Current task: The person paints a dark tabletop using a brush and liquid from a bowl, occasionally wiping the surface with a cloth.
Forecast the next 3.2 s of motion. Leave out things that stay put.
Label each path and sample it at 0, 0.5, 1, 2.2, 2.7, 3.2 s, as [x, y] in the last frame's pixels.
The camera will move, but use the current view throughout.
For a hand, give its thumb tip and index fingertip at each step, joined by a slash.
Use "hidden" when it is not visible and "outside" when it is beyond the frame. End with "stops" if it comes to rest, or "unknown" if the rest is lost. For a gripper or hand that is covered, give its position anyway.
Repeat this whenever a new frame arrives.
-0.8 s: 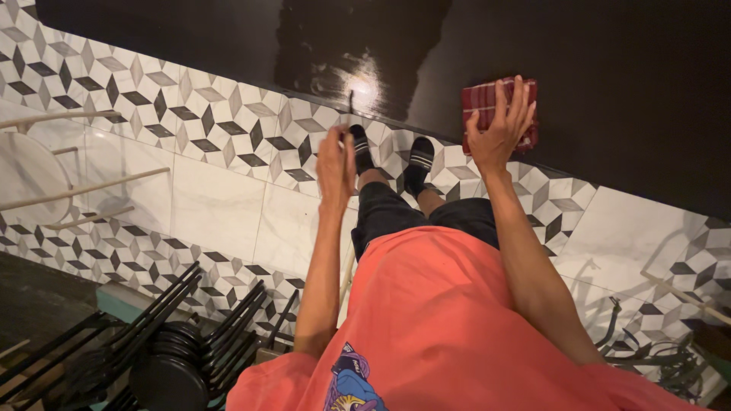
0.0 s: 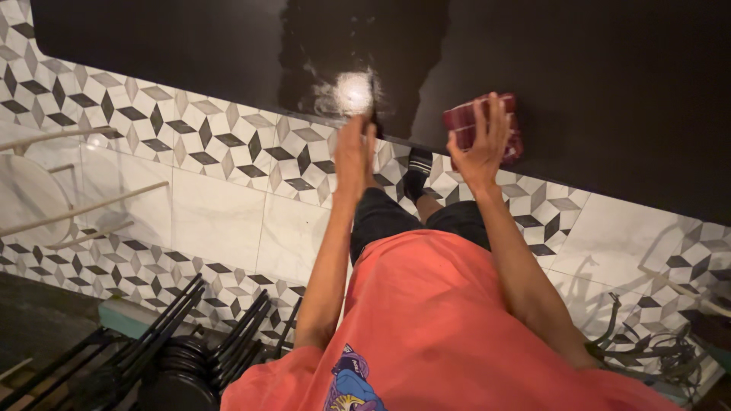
red plaid cloth: [483, 131] [485, 130] [409, 94] outside [386, 72] outside
wooden paintbrush with black bristles: [369, 143] [328, 112] [258, 59] [284, 11] [292, 6] [300, 6]
left hand: [373, 126]/[368, 114] [332, 104]/[327, 93] [261, 45]/[260, 26] [292, 8]/outside [299, 2]/outside [307, 1]/outside
right hand: [452, 135]/[478, 100] [461, 136]/[473, 107] [387, 92]/[416, 61] outside [352, 71]/[365, 33] outside

